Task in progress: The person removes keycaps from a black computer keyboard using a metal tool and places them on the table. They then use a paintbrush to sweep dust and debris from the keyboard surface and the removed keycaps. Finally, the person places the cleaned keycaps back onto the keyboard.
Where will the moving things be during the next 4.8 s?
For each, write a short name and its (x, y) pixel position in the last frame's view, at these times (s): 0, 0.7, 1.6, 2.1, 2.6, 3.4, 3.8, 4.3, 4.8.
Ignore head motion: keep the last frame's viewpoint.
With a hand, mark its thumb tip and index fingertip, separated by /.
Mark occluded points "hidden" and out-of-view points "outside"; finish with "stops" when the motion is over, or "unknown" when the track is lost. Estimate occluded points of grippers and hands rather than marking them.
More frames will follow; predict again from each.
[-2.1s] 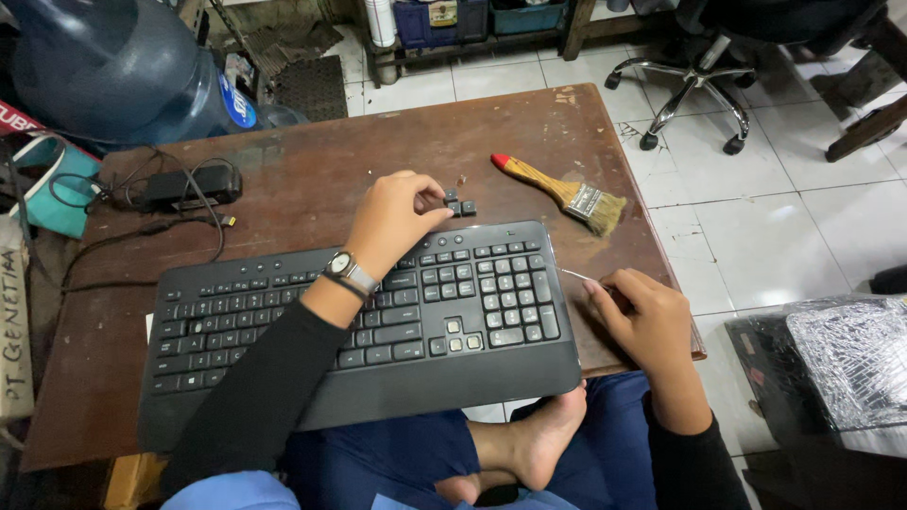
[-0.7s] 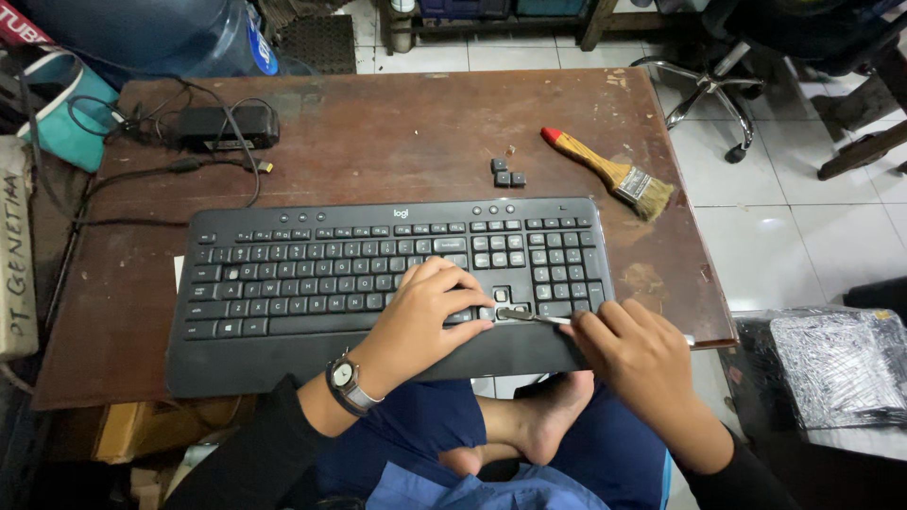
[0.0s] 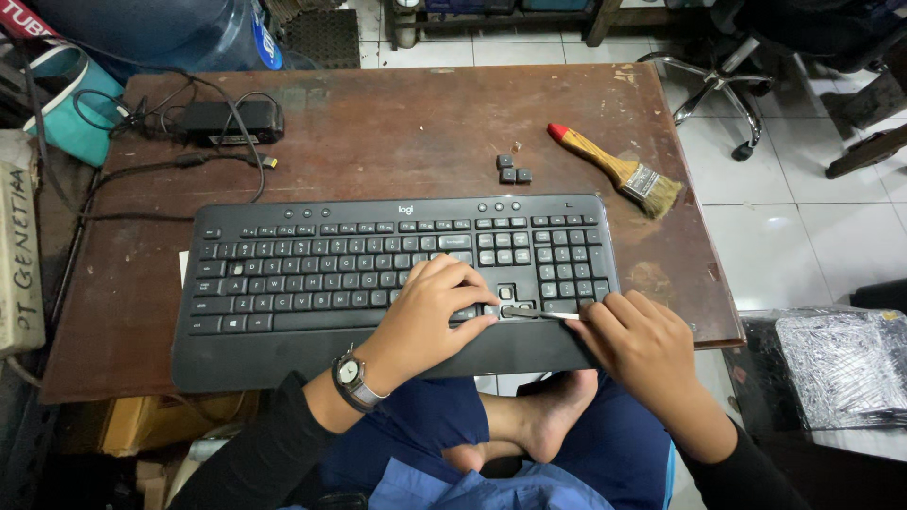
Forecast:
thin metal prying tool: (581, 317) (577, 319) (598, 324) (590, 321) (595, 317) (592, 317) (591, 322) (681, 287) (685, 279)
black left-arrow keycap: (490, 310) (490, 310) (490, 310) (490, 310) (490, 310) (490, 310) (491, 310) (479, 259) (485, 175)
left hand: (494, 319)/(492, 308) (498, 320)/(496, 306) (500, 319)/(495, 307) (500, 322)/(498, 301) (501, 318)/(500, 305) (504, 319)/(503, 306) (504, 318)/(503, 307) (489, 266)/(493, 254) (486, 183)/(486, 126)
right hand: (575, 320)/(590, 319) (567, 319)/(586, 329) (578, 320)/(592, 316) (566, 316)/(587, 321) (564, 312)/(594, 322) (565, 318)/(591, 322) (560, 316)/(592, 327) (655, 288)/(671, 303) (656, 279)/(667, 296)

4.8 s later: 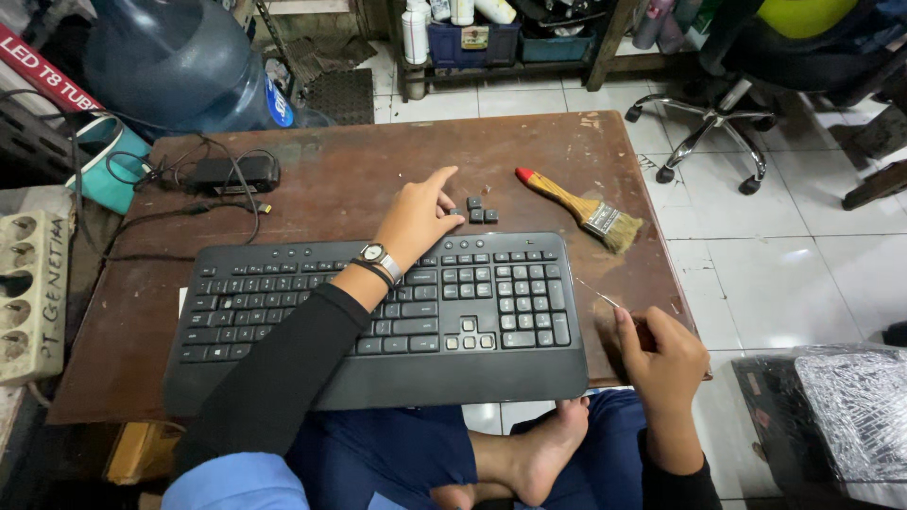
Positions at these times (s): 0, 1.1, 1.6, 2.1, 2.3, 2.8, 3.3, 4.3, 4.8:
thin metal prying tool: (619, 307) (609, 286) (560, 264) (501, 258) stops
wooden paintbrush with red tip: (581, 208) (581, 208) (581, 208) (643, 163) (606, 250) (503, 322) (573, 274) (657, 286) (469, 280)
left hand: (459, 223)/(457, 172) (431, 213)/(427, 171) (405, 219)/(406, 199) (391, 208)/(398, 196) (391, 211)/(399, 200) (396, 213)/(399, 203) (401, 213)/(405, 202) (400, 219)/(403, 209) (404, 219)/(407, 210)
right hand: (617, 311)/(630, 327) (625, 315)/(617, 282) (603, 282)/(602, 265) (615, 197)/(644, 184) (541, 299)/(538, 283) (459, 355)/(476, 333) (495, 282)/(500, 276) (604, 246)/(620, 233) (454, 303)/(469, 285)

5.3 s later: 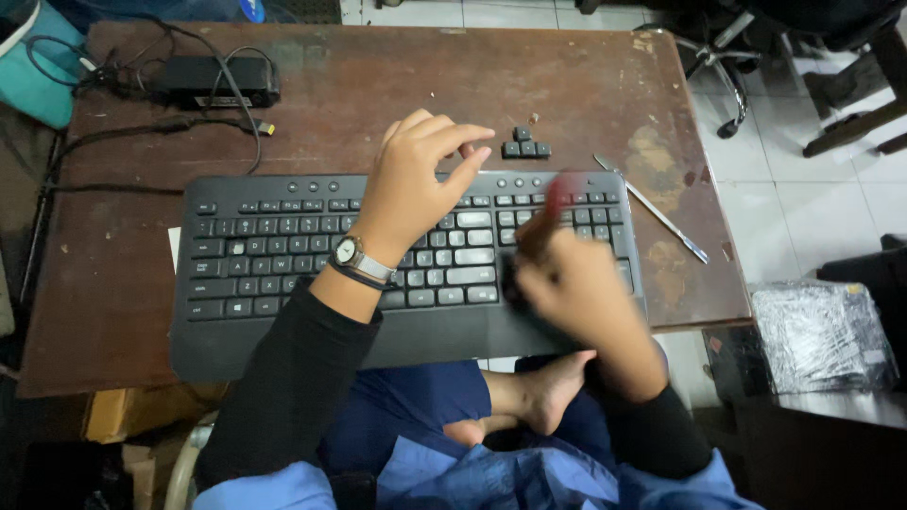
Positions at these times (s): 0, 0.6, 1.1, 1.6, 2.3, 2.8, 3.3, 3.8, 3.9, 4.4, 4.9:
wooden paintbrush with red tip: (539, 234) (566, 223) (663, 213) (555, 277) (522, 358) (647, 204) (579, 228) (647, 141) (574, 176) (714, 160) (674, 9)
right hand: (521, 268)/(532, 258) (532, 250)/(544, 230) (602, 224)/(625, 202) (533, 286)/(540, 282) (495, 396)/(484, 378) (574, 217)/(590, 184) (519, 255)/(522, 243) (571, 177)/(599, 154) (547, 203)/(562, 177) (704, 189)/(719, 178) (638, 19)/(632, 51)

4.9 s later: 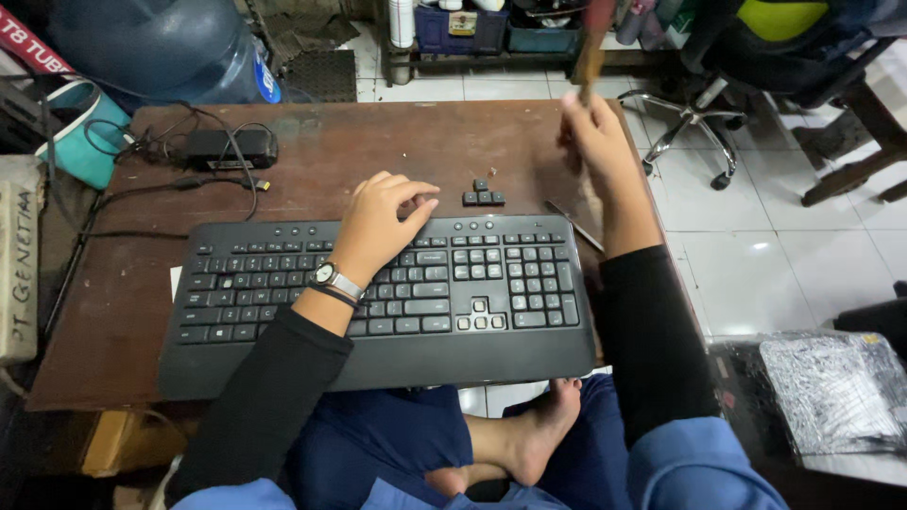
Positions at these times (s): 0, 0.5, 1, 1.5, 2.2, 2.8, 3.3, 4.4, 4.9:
wooden paintbrush with red tip: (585, 88) (592, 116) (616, 107) (604, 106) (583, 111) (577, 115) (576, 119) (579, 153) (589, 156)
black up-arrow keycap: (480, 184) (483, 187) (489, 182) (488, 176) (484, 158) (489, 157) (488, 159) (476, 147) (485, 159)
left hand: (434, 207)/(436, 195) (500, 170)/(466, 176) (473, 161)/(477, 148) (494, 185)/(492, 174) (490, 164)/(488, 152) (495, 165)/(493, 153) (493, 167)/(491, 155) (481, 154)/(491, 137) (504, 156)/(509, 136)
right hand: (560, 96)/(562, 119) (577, 109)/(575, 118) (608, 97)/(589, 112) (594, 97)/(579, 115) (569, 107)/(566, 117) (564, 114)/(559, 121) (562, 116)/(556, 128) (539, 135)/(527, 135) (549, 128)/(531, 153)

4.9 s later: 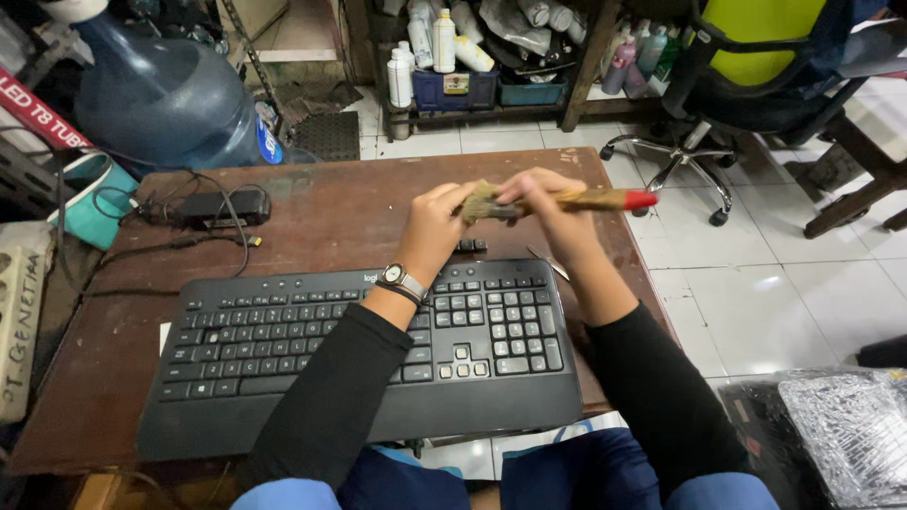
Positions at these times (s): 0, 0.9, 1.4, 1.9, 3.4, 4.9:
black up-arrow keycap: (462, 208) (466, 202) (468, 207) (482, 201) (472, 208) (475, 266)
left hand: (480, 205)/(483, 186) (479, 202)/(478, 177) (471, 212)/(476, 150) (481, 210)/(486, 157) (473, 194)/(480, 192) (474, 273)/(474, 259)
right hand: (514, 178)/(501, 202) (518, 192)/(504, 208) (511, 189)/(502, 202) (534, 173)/(527, 188) (507, 195)/(500, 206) (484, 280)/(478, 266)

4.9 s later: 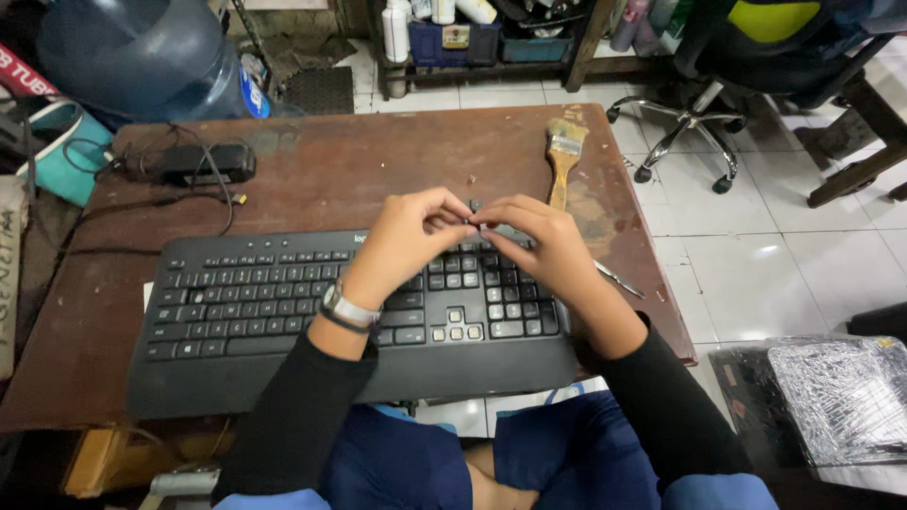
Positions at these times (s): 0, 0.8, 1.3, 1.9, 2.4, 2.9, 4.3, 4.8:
black up-arrow keycap: (472, 222) (454, 313) (448, 313) (452, 311) stops
black right-arrow keycap: (478, 204) (478, 204) (478, 204) (478, 204) (478, 204) (478, 204) (478, 204) (479, 167)
left hand: (471, 230)/(471, 215) (448, 330)/(445, 308) (441, 321)/(442, 311) (442, 311)/(445, 322) (457, 331)/(446, 298) (473, 331)/(449, 274) (476, 345)/(450, 291) (430, 307)/(439, 266)
right hand: (482, 238)/(475, 222) (461, 323)/(460, 308) (458, 319)/(455, 307) (469, 310)/(464, 310) (569, 267)/(573, 265) (672, 299)/(672, 330) (487, 220)/(481, 191) (473, 184)/(473, 151)

